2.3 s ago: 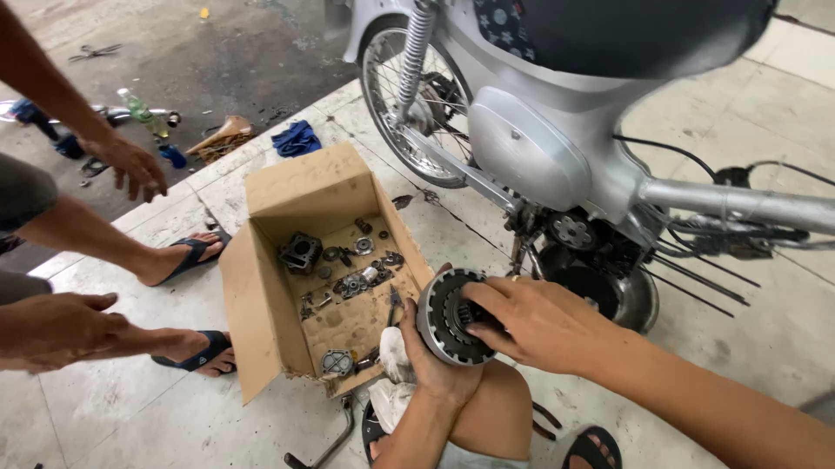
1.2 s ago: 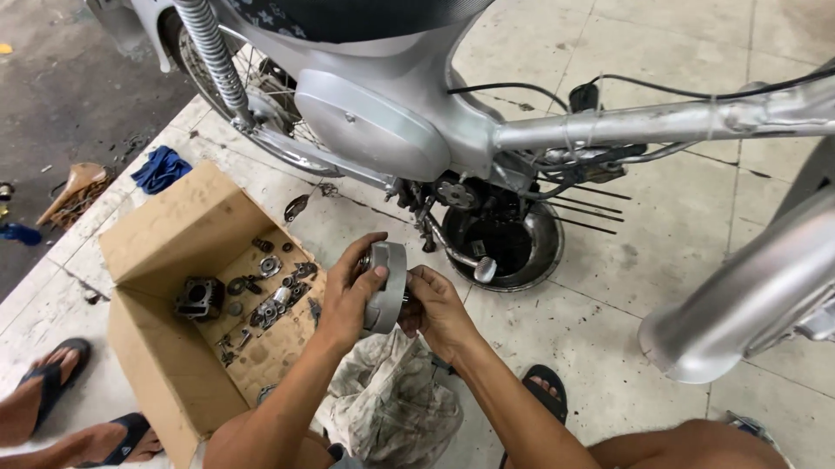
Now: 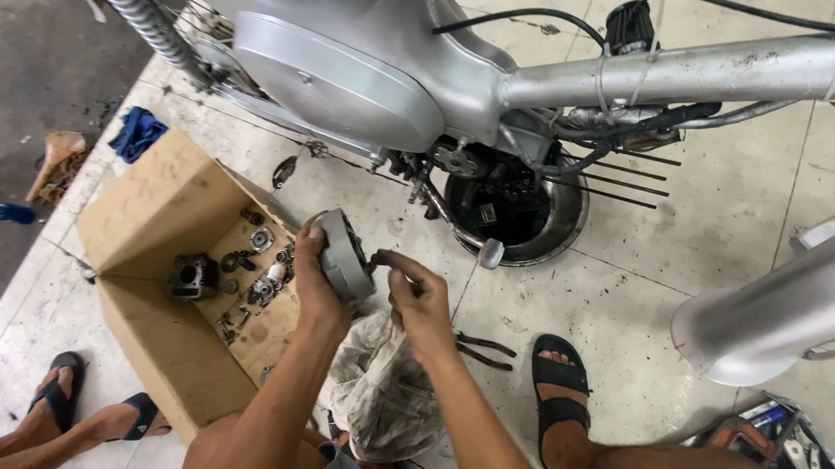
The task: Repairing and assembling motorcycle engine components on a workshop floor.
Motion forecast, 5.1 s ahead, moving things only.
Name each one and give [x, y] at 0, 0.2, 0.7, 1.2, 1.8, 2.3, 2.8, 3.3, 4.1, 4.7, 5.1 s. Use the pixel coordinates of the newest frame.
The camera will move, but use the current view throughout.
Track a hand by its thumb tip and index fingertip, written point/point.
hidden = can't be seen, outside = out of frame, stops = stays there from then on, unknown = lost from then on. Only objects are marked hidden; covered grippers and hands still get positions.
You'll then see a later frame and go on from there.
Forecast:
round metal clutch drum: [344, 257] [379, 240] [403, 213] [384, 210] [386, 203] [393, 197] [397, 198] [429, 200] [484, 179] stops
small splined gear: hidden [441, 266] [486, 208] [463, 204] [471, 194] [485, 171] [490, 168] hidden hidden hidden hidden
left hand: [316, 232]/[323, 215] [340, 216]/[364, 218] [371, 186]/[392, 190] [356, 171]/[379, 183] [357, 169]/[376, 179] [367, 162]/[385, 172] [374, 163]/[391, 174] [400, 169]/[421, 184] [468, 164]/[448, 178] [489, 186]/[472, 187] [489, 183]/[460, 191]
right hand: [385, 270]/[377, 253] [409, 259]/[421, 241] [466, 209]/[489, 195] [439, 212]/[466, 188] [475, 200]/[468, 201] [492, 178]/[482, 180] [501, 173]/[487, 178] [478, 202]/[472, 203] [490, 203]/[511, 178] [491, 197]/[513, 173] [489, 198]/[517, 184]

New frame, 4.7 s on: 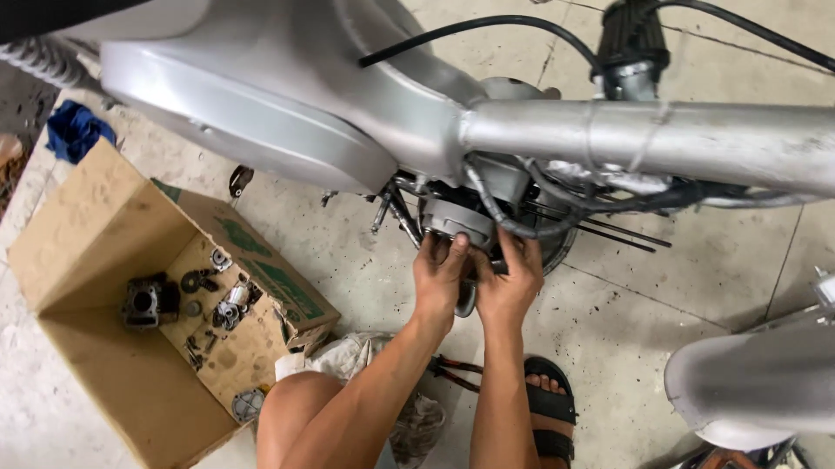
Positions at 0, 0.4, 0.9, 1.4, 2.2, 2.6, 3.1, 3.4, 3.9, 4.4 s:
round metal clutch drum: [458, 221] [461, 223] [435, 229] [425, 226] [455, 224] [464, 219] [470, 222] [470, 227] [468, 231] [477, 215]
left hand: [468, 237]/[450, 226] [468, 234]/[436, 230] [460, 255]/[416, 224] [438, 251]/[419, 216] [495, 248]/[434, 224] [511, 248]/[433, 219] [501, 231]/[440, 215] [503, 237]/[440, 217] [502, 238]/[438, 219] [518, 240]/[461, 206]
right hand: [471, 246]/[497, 222] [469, 244]/[502, 231] [512, 248]/[516, 233] [526, 266]/[534, 255] [579, 230]/[579, 217] [570, 253]/[564, 248] [538, 305]/[541, 290] [555, 310]/[549, 282] [556, 312]/[553, 274] [548, 325]/[543, 282]

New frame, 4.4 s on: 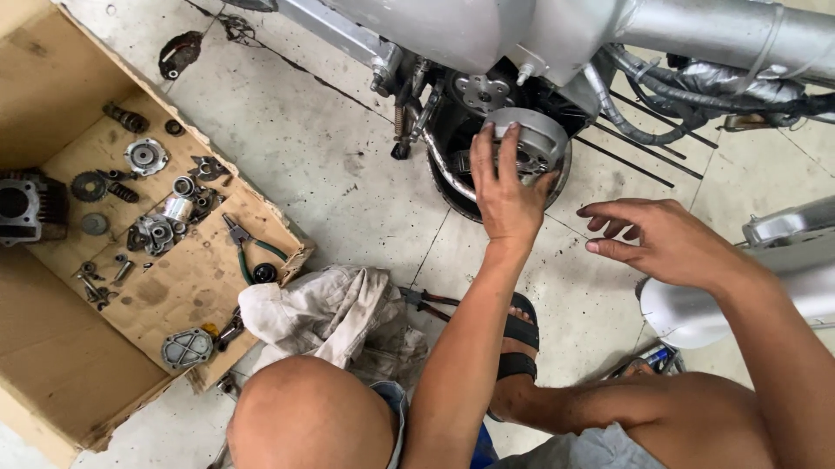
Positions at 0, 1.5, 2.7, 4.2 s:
dirty white rag: [333, 319] [333, 319] [339, 362] [386, 365]
cardboard box of engine parts: [117, 219] [117, 219] [117, 219] [94, 246]
left hand: [551, 177]/[516, 126] [542, 179]/[491, 124] [286, 380]/[275, 322] [233, 324]/[237, 322]
right hand: [594, 252]/[583, 214] [531, 174]/[522, 110] [515, 325]/[480, 289] [391, 323]/[386, 311]

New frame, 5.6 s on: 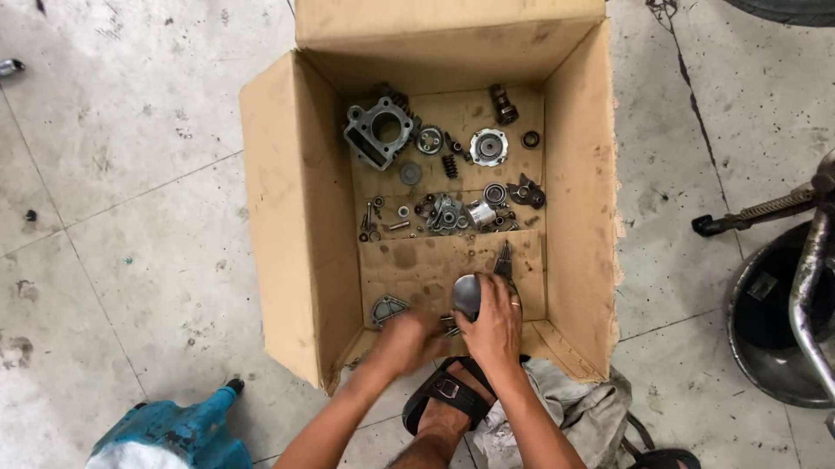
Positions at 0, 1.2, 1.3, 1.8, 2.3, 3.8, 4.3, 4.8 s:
round domed metal cover: [467, 294] hidden hidden [478, 314] [478, 314] [478, 314] [478, 314] [472, 291]
finned engine cylinder block: [380, 130] [380, 130] [380, 130] [380, 130] [391, 117] [446, 125] stops
silver piston: [481, 212] [481, 212] [481, 212] [491, 219] [500, 224] [483, 230] stops
left hand: [439, 337]/[434, 332] [438, 323]/[436, 314] [439, 325]/[437, 316] [452, 298]/[436, 280] [423, 169]/[385, 135] [425, 306]/[422, 311] [428, 267]/[432, 253] [447, 304]/[470, 287]
right hand: [457, 312]/[478, 276] [474, 243]/[465, 217] [457, 258]/[437, 236] [476, 270]/[467, 230] [469, 279]/[466, 247] [492, 264]/[502, 217] [532, 339]/[536, 304] [534, 328]/[541, 301]

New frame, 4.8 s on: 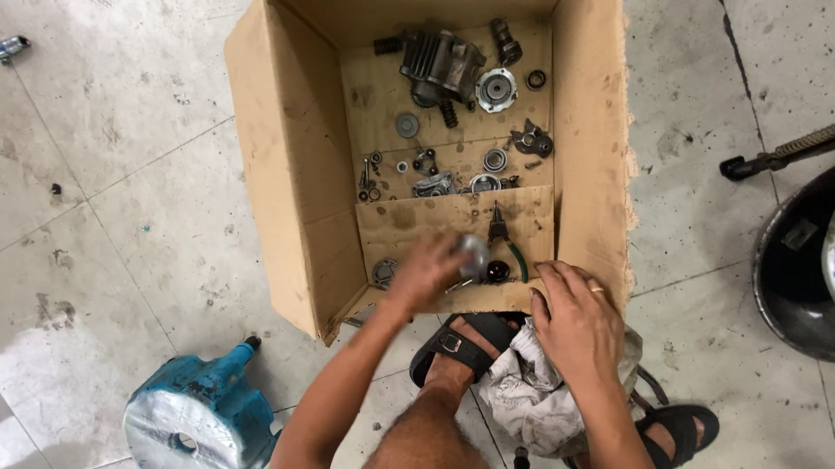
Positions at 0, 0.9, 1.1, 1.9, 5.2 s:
round domed metal cover: [471, 255] [445, 297] [445, 297] [445, 297] hidden
left hand: [451, 266]/[474, 249] [389, 276]/[378, 243] [386, 296]/[375, 265] [403, 194]/[408, 188] outside
right hand: [538, 292]/[546, 264] [508, 297]/[523, 247] [509, 299]/[522, 251] [521, 302]/[528, 294] outside

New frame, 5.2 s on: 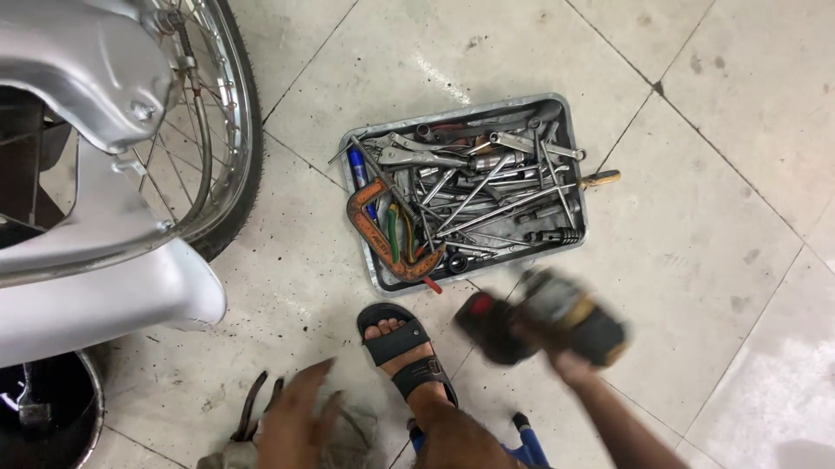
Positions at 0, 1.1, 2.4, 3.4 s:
grey tray of hand tools: [463, 193] [463, 193] [467, 225] [455, 227]
orange C-clamp: [378, 241] [371, 259] [368, 277] [368, 277]
left hand: [340, 405]/[332, 366] [292, 389]/[223, 356] [295, 388]/[227, 352] [285, 360]/[217, 347]
right hand: [516, 327]/[524, 297] [426, 307]/[414, 288] [479, 221]/[498, 192] [463, 282]/[487, 242]

